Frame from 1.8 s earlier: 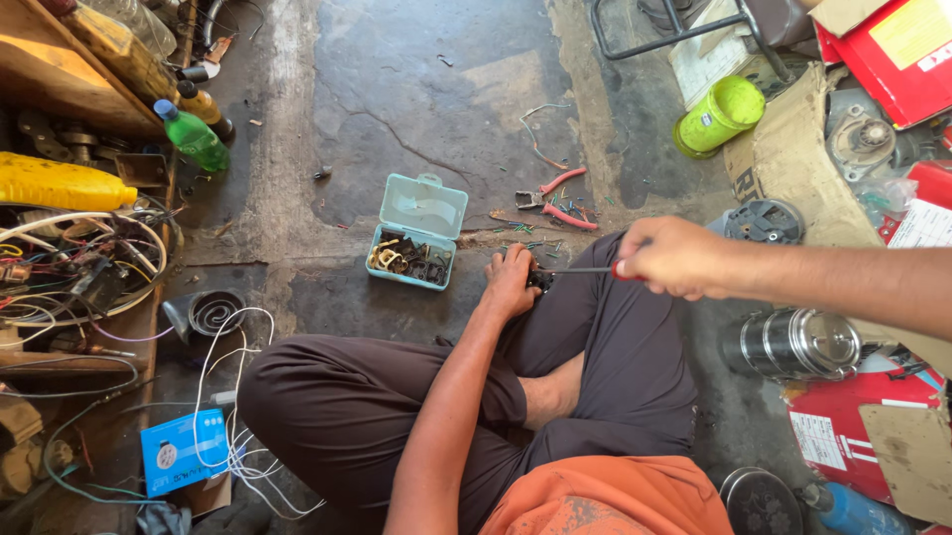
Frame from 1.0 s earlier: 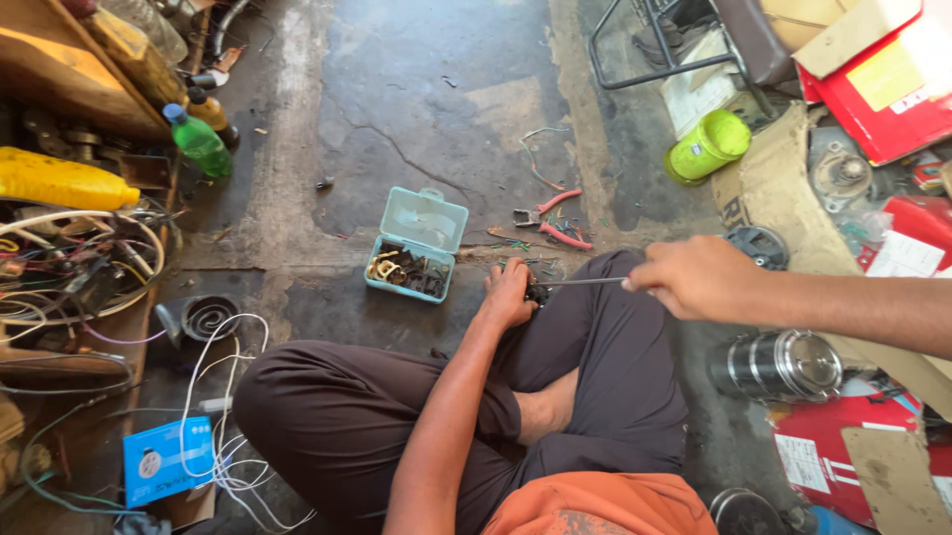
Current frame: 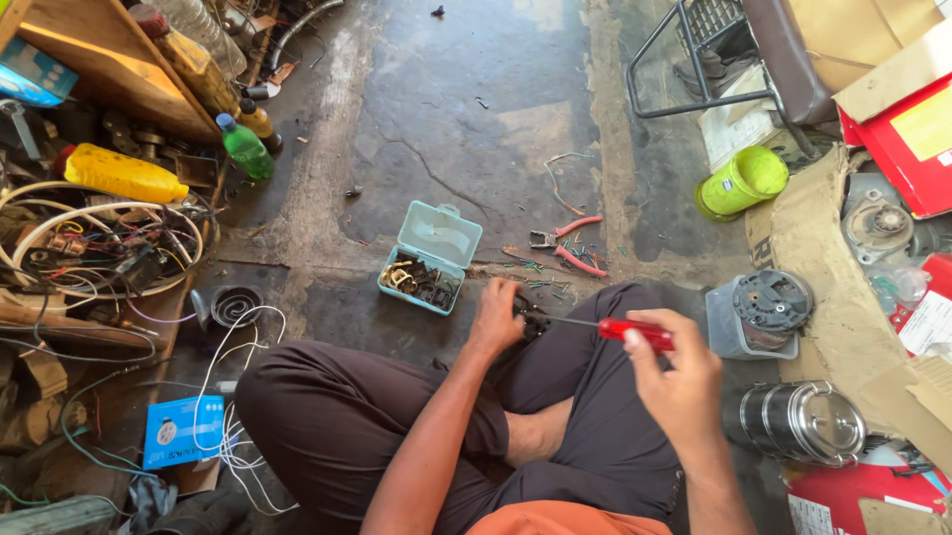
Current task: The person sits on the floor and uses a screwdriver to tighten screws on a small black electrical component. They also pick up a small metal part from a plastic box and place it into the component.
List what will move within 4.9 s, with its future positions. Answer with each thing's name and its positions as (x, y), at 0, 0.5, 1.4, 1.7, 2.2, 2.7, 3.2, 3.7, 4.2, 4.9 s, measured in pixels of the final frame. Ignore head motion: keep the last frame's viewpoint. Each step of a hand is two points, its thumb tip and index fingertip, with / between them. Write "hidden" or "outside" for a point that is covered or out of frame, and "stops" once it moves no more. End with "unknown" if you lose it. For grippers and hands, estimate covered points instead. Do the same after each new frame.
red-handled screwdriver: (602, 327) (597, 327) (585, 326) (584, 322) (573, 320) (572, 319) (553, 311) (558, 302) (623, 295) (605, 300)
left hand: (521, 317)/(518, 287) (517, 312)/(513, 300) (520, 311)/(517, 301) (517, 310)/(516, 300) (518, 307)/(519, 298) (523, 310)/(521, 299) (520, 308)/(523, 297) (522, 299)/(529, 290) (531, 299)/(521, 287) (540, 318)/(537, 310)
right hand: (630, 334)/(641, 314) (632, 341)/(643, 325) (611, 336)/(618, 319) (611, 330)/(617, 313) (594, 328)/(597, 313) (591, 330)/(593, 311) (558, 326)/(558, 305) (565, 309)/(568, 287) (658, 302)/(676, 280) (635, 287)/(652, 251)

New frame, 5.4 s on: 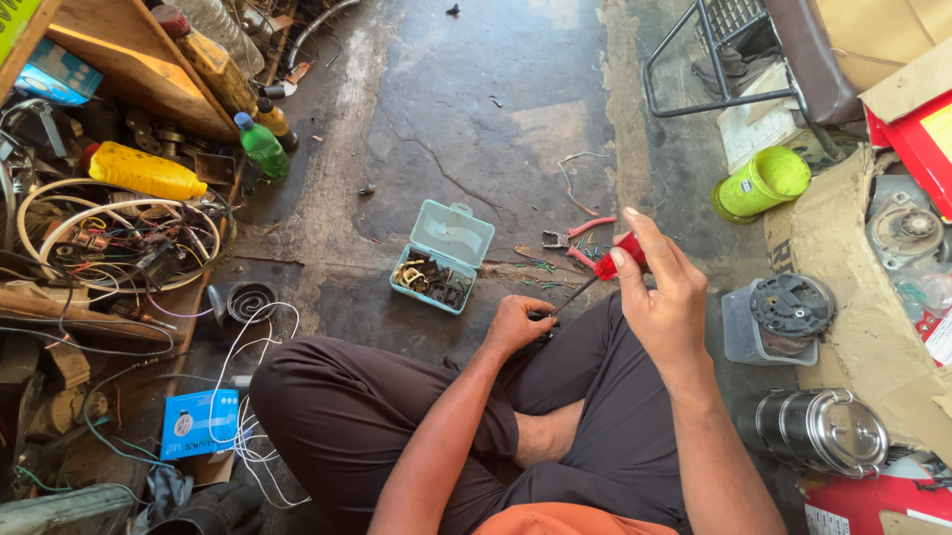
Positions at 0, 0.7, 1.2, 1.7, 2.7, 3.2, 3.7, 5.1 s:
red-handled screwdriver: (599, 273) (586, 267) (586, 248) (577, 237) (579, 239) stops
right hand: (616, 250)/(630, 211) (596, 243)/(605, 199) (603, 200)/(601, 171) (590, 170)/(589, 152) (594, 175)/(585, 154) (594, 168)/(597, 147) (590, 181)/(595, 166) (585, 184)/(587, 163)

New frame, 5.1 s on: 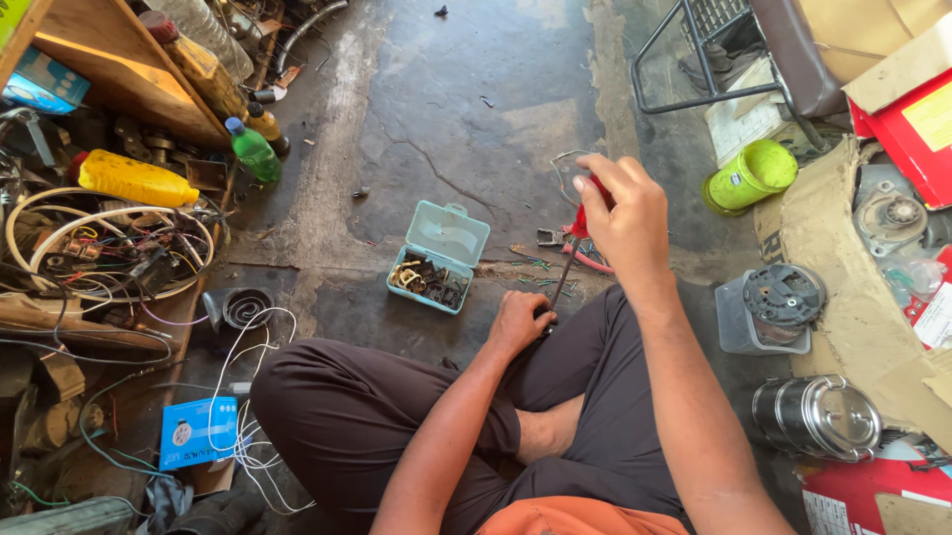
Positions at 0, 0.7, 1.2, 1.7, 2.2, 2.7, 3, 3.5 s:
left hand: (555, 317)/(546, 310) (554, 317)/(547, 310) (554, 317)/(546, 309) (553, 318)/(545, 312) (551, 319)/(543, 312) (552, 333)/(543, 312) (543, 342)/(544, 312) (542, 339)/(544, 312)
right hand: (579, 181)/(580, 160) (577, 181)/(586, 160) (582, 181)/(588, 166) (576, 182)/(590, 166) (583, 187)/(594, 170) (584, 187)/(590, 170) (608, 184)/(600, 154) (610, 183)/(600, 151)

